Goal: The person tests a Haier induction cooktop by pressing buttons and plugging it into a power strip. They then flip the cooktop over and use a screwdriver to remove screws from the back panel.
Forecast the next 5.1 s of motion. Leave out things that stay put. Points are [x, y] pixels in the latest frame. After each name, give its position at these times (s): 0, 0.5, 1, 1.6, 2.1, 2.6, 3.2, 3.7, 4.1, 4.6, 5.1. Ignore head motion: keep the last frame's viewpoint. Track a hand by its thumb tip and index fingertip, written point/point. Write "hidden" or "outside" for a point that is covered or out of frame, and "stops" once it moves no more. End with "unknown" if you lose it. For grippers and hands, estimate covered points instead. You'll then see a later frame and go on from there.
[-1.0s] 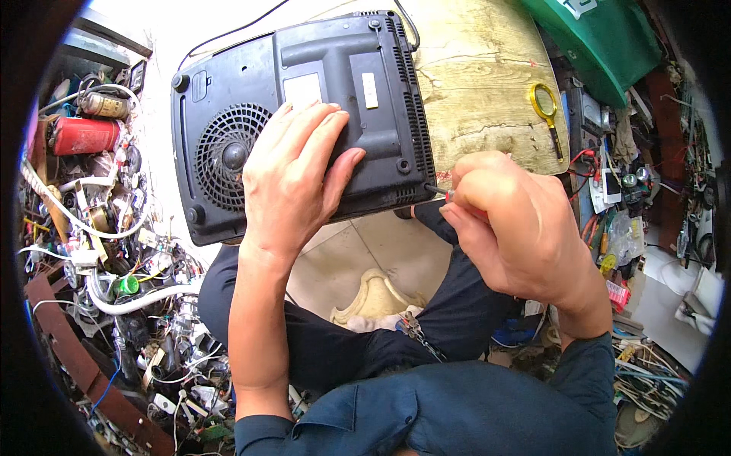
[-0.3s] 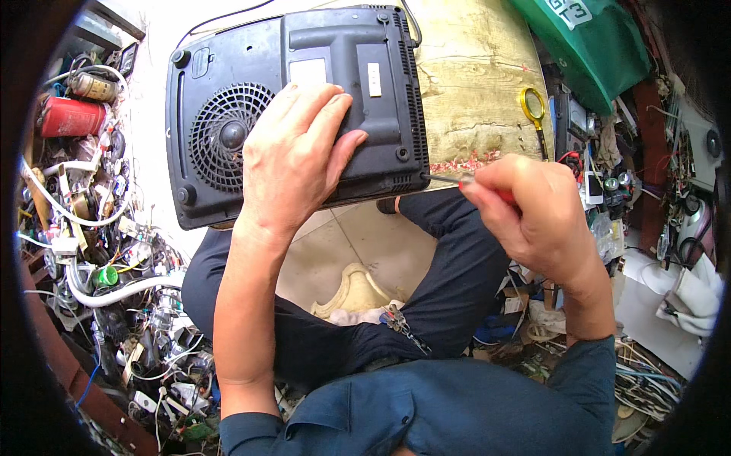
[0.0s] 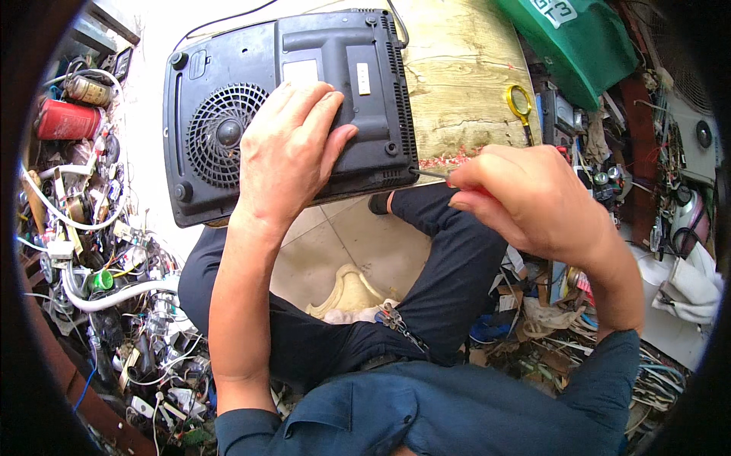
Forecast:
red-handled screwdriver: [452, 179] [444, 173] [431, 166] [445, 170] [435, 169] [438, 168] [433, 172] hidden hidden hidden hidden
left hand: [348, 130]/[339, 95] [363, 173]/[354, 109] [372, 172]/[368, 113] unknown
right hand: [463, 204]/[467, 185] [471, 186]/[467, 192] [446, 168]/[454, 168] [466, 185]/[453, 166] [454, 176]/[455, 173] [465, 180]/[449, 165] [460, 190]/[459, 170] [454, 187]/[454, 180] [447, 175]/[464, 171] [441, 175]/[465, 170] [458, 178]/[463, 171]

